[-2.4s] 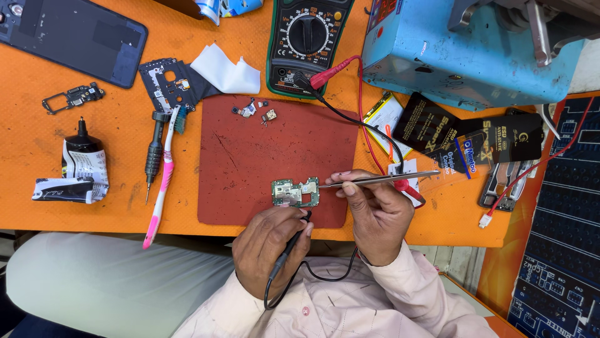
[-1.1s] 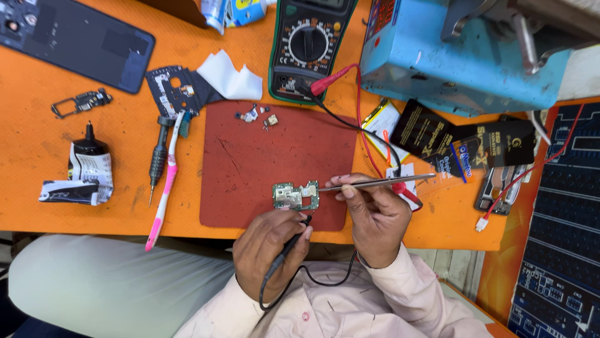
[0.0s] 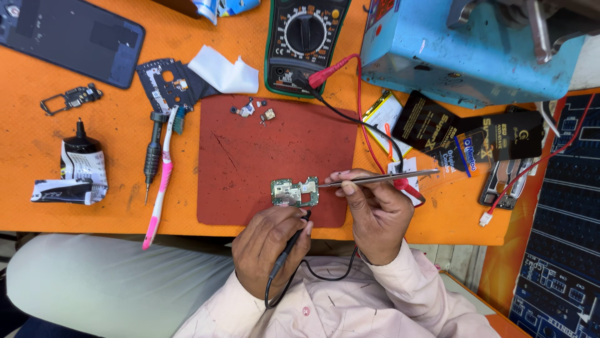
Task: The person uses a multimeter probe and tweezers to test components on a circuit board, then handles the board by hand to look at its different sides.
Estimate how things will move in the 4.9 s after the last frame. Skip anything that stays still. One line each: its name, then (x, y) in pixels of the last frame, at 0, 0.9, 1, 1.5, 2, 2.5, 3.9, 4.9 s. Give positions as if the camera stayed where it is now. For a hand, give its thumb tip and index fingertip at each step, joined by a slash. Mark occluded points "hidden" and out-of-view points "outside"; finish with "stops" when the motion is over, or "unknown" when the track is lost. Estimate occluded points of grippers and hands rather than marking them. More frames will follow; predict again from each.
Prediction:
black multimeter probe: (288, 247) (286, 249) (286, 248) (287, 247) (289, 246) (285, 250) (267, 249) (270, 244)
left hand: (310, 225)/(298, 221) (308, 225)/(297, 223) (307, 226)/(296, 222) (309, 226)/(297, 221) (308, 224)/(297, 222) (304, 227)/(293, 224) (284, 223)/(273, 226) (284, 220)/(273, 222)

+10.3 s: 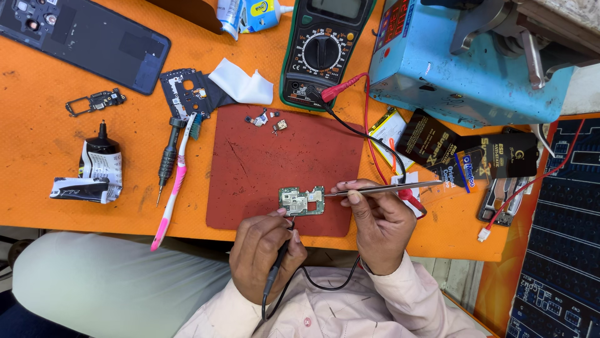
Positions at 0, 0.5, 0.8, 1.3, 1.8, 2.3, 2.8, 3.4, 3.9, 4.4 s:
black multimeter probe: (281, 253) (256, 248) (254, 240) (271, 237) (268, 236) (269, 235) (270, 232) (271, 234) (271, 238) (275, 238)
left hand: (296, 233)/(287, 229) (277, 223)/(261, 224) (272, 220)/(259, 213) (284, 217)/(275, 210) (281, 214)/(273, 205) (283, 215)/(275, 207) (283, 214)/(276, 206) (284, 214)/(276, 208) (287, 217)/(276, 214) (288, 217)/(279, 216)

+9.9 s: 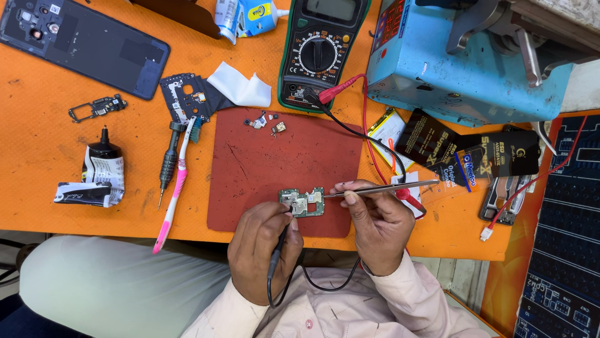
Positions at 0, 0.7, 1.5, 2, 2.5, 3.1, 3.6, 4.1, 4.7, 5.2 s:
left hand: (293, 222)/(285, 216) (298, 216)/(290, 211) (301, 218)/(295, 211) (301, 218)/(294, 211) (300, 218)/(295, 211) (300, 217)/(294, 211) (304, 218)/(298, 210) (303, 217)/(296, 209) (302, 217)/(296, 210) (300, 215)/(292, 211)

